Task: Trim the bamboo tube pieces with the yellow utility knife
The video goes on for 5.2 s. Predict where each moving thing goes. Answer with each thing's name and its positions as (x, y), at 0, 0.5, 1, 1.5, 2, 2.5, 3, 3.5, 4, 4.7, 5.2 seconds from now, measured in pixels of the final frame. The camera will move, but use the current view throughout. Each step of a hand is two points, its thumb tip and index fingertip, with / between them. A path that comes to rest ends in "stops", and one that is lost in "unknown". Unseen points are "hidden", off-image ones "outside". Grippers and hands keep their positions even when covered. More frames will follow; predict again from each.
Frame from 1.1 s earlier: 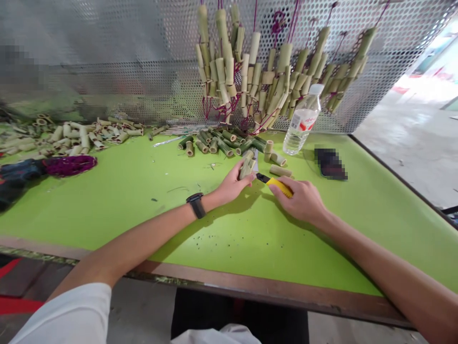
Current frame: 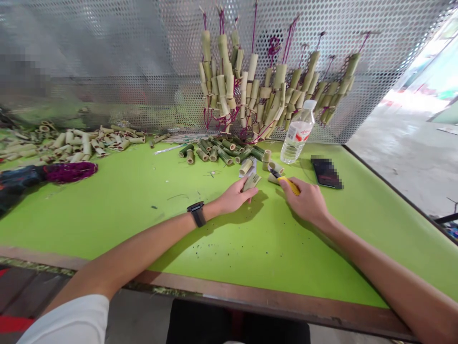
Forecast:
yellow utility knife: (286, 182) (275, 193) (275, 194) (285, 180) (275, 193) (278, 189) (276, 191) (280, 184) (275, 193) (273, 195) (300, 174)
short pale green bamboo tube: (251, 182) (250, 183) (250, 184) (250, 178) (248, 181) (250, 183) (248, 182) (251, 183) (248, 180) (251, 183) (252, 191)
right hand: (279, 178)/(279, 185) (269, 192)/(270, 196) (267, 193)/(270, 200) (280, 177)/(281, 183) (267, 191)/(271, 199) (272, 185)/(273, 193) (268, 190)/(271, 197) (274, 182)/(275, 190) (266, 191)/(270, 199) (266, 195)/(272, 204) (286, 173)/(287, 183)

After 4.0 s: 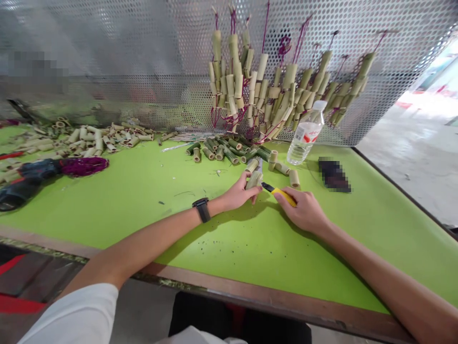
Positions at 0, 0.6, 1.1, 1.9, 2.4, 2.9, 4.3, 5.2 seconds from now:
yellow utility knife: (281, 194) (278, 196) (307, 175) (277, 197) (292, 184) (279, 197) (310, 176) (277, 199)
short pale green bamboo tube: (254, 180) (256, 183) (258, 191) (256, 184) (257, 187) (254, 180) (257, 192) (255, 185)
left hand: (262, 187)/(258, 181) (266, 191)/(265, 184) (265, 195)/(264, 191) (264, 192)/(264, 187) (265, 194)/(264, 189) (261, 190)/(261, 187) (265, 196)/(260, 195) (271, 196)/(264, 183)
right hand: (272, 192)/(275, 200) (272, 195)/(277, 205) (293, 174)/(293, 185) (269, 196)/(276, 207) (282, 181)/(283, 193) (269, 194)/(277, 207) (296, 172)/(299, 179) (269, 197)/(276, 207)

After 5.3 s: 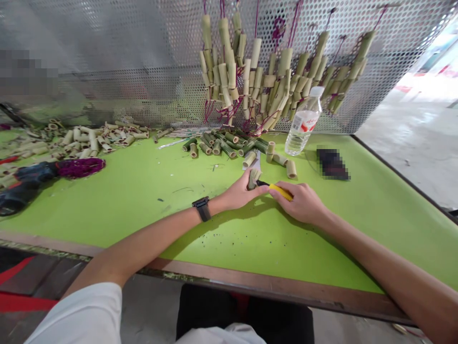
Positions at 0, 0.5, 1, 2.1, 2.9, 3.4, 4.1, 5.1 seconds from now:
yellow utility knife: (277, 190) (277, 185) (292, 173) (282, 182) (278, 188) (276, 192) (274, 192) (281, 180)
left hand: (270, 185)/(263, 173) (271, 181)/(260, 180) (268, 180)/(259, 173) (262, 181)/(260, 170) (252, 185)/(256, 176) (264, 192)/(261, 167) (268, 193)/(259, 168) (269, 191)/(259, 172)
right hand: (267, 189)/(275, 199) (267, 186)/(272, 188) (282, 172)/(286, 177) (275, 180)/(280, 187) (270, 188)/(277, 196) (268, 191)/(272, 195) (267, 191)/(272, 197) (274, 179)/(278, 187)

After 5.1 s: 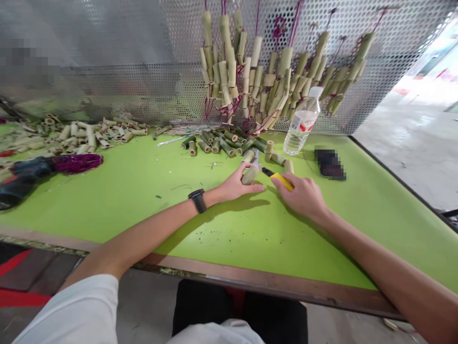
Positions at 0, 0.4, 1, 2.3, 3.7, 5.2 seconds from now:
yellow utility knife: (279, 179) (282, 179) (273, 190) (277, 184) (273, 191) (277, 182)
left hand: (267, 190)/(257, 171) (256, 172)/(250, 172) (258, 191)/(257, 161) (257, 177)/(254, 166) (260, 192)/(258, 162) (269, 184)/(257, 167)
right hand: (272, 178)/(275, 186) (271, 177)/(276, 186) (265, 189)/(270, 195) (268, 182)/(276, 193) (265, 191)/(271, 198) (268, 180)/(272, 188)

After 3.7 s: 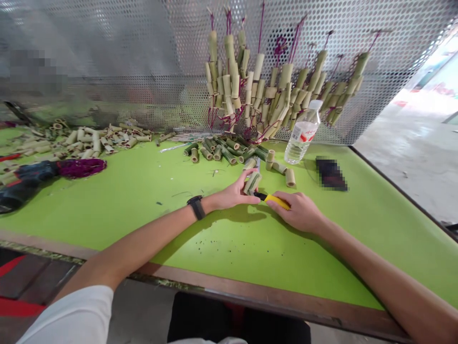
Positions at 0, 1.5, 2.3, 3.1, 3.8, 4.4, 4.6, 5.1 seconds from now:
yellow utility knife: (274, 200) (278, 191) (276, 192) (274, 194) (273, 196) (273, 200) (273, 199) (274, 196)
left hand: (261, 201)/(259, 170) (270, 193)/(258, 176) (269, 194)/(260, 173) (267, 189)/(260, 175) (268, 191)/(259, 174) (267, 197)/(260, 172) stops
right hand: (266, 200)/(272, 207) (269, 189)/(273, 197) (269, 193)/(274, 201) (268, 193)/(273, 201) (266, 194)/(271, 203) (264, 199)/(272, 209) (265, 197)/(272, 208) (267, 194)/(275, 205)

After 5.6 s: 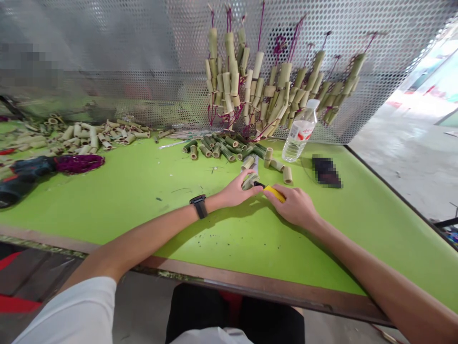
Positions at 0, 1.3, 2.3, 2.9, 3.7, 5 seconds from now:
yellow utility knife: (271, 192) (271, 194) (270, 192) (274, 190) (270, 193) (288, 181)
short pale green bamboo tube: (250, 180) (250, 180) (249, 180) (248, 182) (249, 181) (254, 190)
left hand: (267, 188)/(259, 174) (266, 190)/(257, 172) (267, 188)/(256, 173) (269, 193)/(253, 175) (271, 186)/(257, 180) (261, 202)/(256, 178)
right hand: (264, 190)/(269, 198) (263, 193)/(271, 205) (262, 190)/(272, 204) (266, 188)/(276, 201) (261, 190)/(269, 203) (276, 180)/(281, 187)

